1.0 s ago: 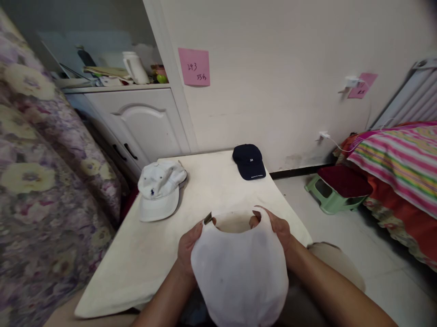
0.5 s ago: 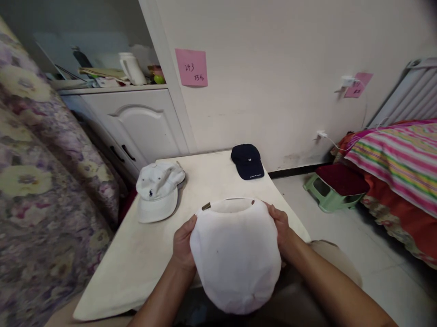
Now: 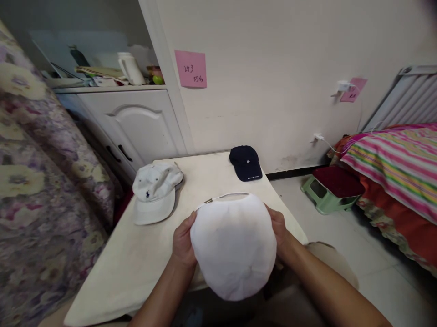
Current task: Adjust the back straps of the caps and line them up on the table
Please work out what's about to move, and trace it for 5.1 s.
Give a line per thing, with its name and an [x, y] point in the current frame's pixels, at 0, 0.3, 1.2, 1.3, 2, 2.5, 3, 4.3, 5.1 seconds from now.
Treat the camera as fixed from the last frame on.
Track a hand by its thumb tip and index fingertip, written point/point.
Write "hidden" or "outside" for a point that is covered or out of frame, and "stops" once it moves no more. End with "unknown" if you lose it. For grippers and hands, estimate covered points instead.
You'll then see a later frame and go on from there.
white cK baseball cap: [234, 246] [230, 235] [225, 228] [226, 228] [223, 230] [226, 230] [227, 230] [227, 235] [200, 227]
left hand: [199, 215]/[208, 209] [200, 206]/[206, 201] [200, 205]/[202, 202] [199, 205]/[202, 202] [201, 213]/[207, 206] [199, 215]/[208, 207] [201, 219]/[211, 211] [199, 215]/[217, 212] unknown
right hand: [259, 209]/[254, 209] [257, 205]/[251, 208] [248, 201]/[243, 203] [247, 204]/[242, 202] [244, 210]/[238, 209] [245, 207]/[240, 204] [243, 205]/[237, 204] [246, 204]/[226, 215] [229, 243]/[221, 234]

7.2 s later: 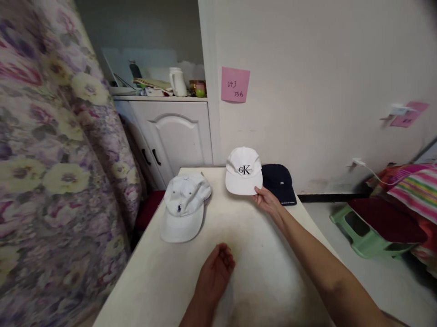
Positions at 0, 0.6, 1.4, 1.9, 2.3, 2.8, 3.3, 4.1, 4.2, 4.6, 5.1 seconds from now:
white cK baseball cap: [244, 172] [240, 181] [244, 182] stops
pale blue baseball cap: [184, 205] [184, 205] [184, 205] [184, 205] [184, 205] [184, 205] [184, 205] [184, 176] [189, 175] [256, 227] [272, 246]
left hand: [222, 247]/[224, 247] [223, 247]/[224, 248] [223, 247]/[224, 247] [221, 250]/[222, 247] [183, 257]/[182, 247] [175, 256]/[177, 247] [175, 248]/[174, 243] [167, 196]/[166, 185] [176, 201]/[174, 188] [245, 273]/[238, 244] [254, 291]/[253, 271]
right hand: [253, 189]/[253, 184] [253, 190]/[251, 189] [256, 203]/[255, 201] [266, 268]/[265, 263] [266, 268]/[264, 264] [266, 267]/[264, 264] [266, 267]/[264, 264] [264, 269]/[264, 267] [263, 269]/[263, 266] [296, 233]/[281, 231] [303, 234]/[286, 228]

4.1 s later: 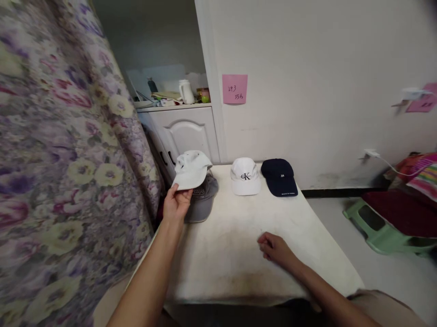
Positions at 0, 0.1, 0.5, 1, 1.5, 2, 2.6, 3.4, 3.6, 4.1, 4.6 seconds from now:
pale blue baseball cap: [192, 170] [196, 169] [253, 212] [266, 227] [263, 243] [268, 230] [264, 260] [264, 273] [263, 273] [245, 278] [248, 256]
left hand: [179, 186]/[178, 177] [185, 189]/[184, 179] [240, 245]/[237, 224] [248, 258]/[248, 244] [232, 238]/[236, 234] [233, 219]/[238, 216] [221, 242]/[223, 233] [228, 253]/[228, 251] [227, 243]/[225, 243] [220, 233]/[218, 233] [230, 232]/[230, 238]
right hand: [261, 247]/[261, 246] [259, 246]/[260, 244] [284, 214]/[273, 214] [290, 214]/[278, 211] [288, 222]/[279, 225] [306, 220]/[295, 213] [309, 248]/[293, 237] [308, 257]/[288, 248] [316, 266]/[282, 247] [271, 267]/[264, 262] [274, 240]/[263, 241]

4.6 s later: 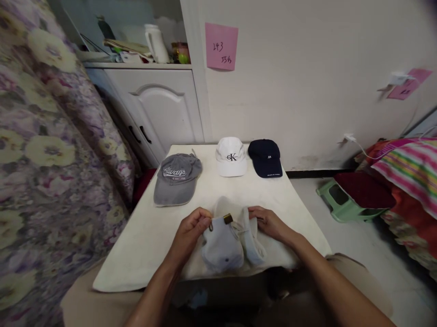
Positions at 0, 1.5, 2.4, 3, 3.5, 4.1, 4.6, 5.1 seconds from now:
pale blue baseball cap: [231, 238] [239, 242] [246, 247] [252, 251] stops
left hand: [211, 218]/[212, 223] [214, 214]/[217, 214] [215, 216]/[220, 219] [242, 232]/[236, 238] [247, 235]/[244, 241] [248, 242]/[249, 245] [238, 242]/[238, 242] [242, 244]/[242, 246]
right hand: [257, 222]/[246, 222] [262, 248]/[248, 231] [275, 256]/[258, 243] [263, 238]/[254, 230] [255, 240]/[251, 237] [253, 231]/[249, 232] [269, 215]/[267, 221] [253, 234]/[254, 240]

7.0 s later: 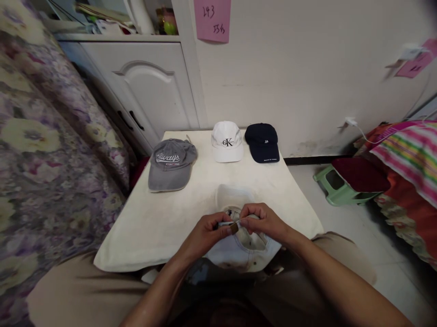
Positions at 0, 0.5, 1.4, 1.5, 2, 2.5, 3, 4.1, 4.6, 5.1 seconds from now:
left hand: [236, 227]/[236, 231] [236, 227]/[235, 234] [235, 224]/[233, 233] [235, 225]/[232, 234] [234, 227]/[230, 235] [234, 227]/[229, 236] [236, 229]/[230, 238] [233, 228]/[234, 234] [228, 226]/[232, 227] [231, 231]/[229, 237]
right hand: [240, 223]/[243, 226] [240, 226]/[242, 228] [242, 224]/[242, 226] [241, 225]/[244, 227] [241, 229]/[241, 230] [241, 232]/[242, 234] [241, 233]/[242, 235] [243, 236]/[242, 235] [243, 232]/[245, 232] [243, 237]/[244, 237]

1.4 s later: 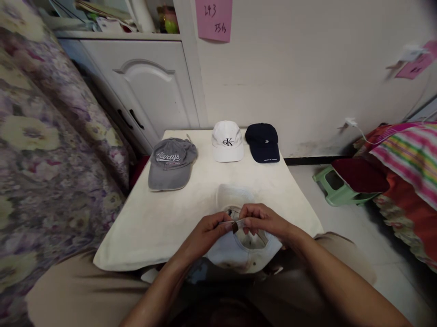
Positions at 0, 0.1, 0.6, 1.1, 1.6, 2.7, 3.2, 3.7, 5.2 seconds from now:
left hand: [235, 224]/[233, 232] [235, 224]/[233, 233] [235, 226]/[231, 235] [235, 227]/[229, 235] [236, 228]/[231, 238] [234, 228]/[235, 233] [228, 225]/[233, 227] [232, 231]/[230, 237] [237, 238]/[234, 240]
right hand: [243, 223]/[243, 226] [242, 224]/[244, 227] [242, 229]/[242, 230] [242, 231]/[242, 233] [242, 232]/[242, 234] [243, 235]/[243, 234] [243, 232]/[245, 232] [243, 236]/[244, 237] [241, 242]/[239, 239]

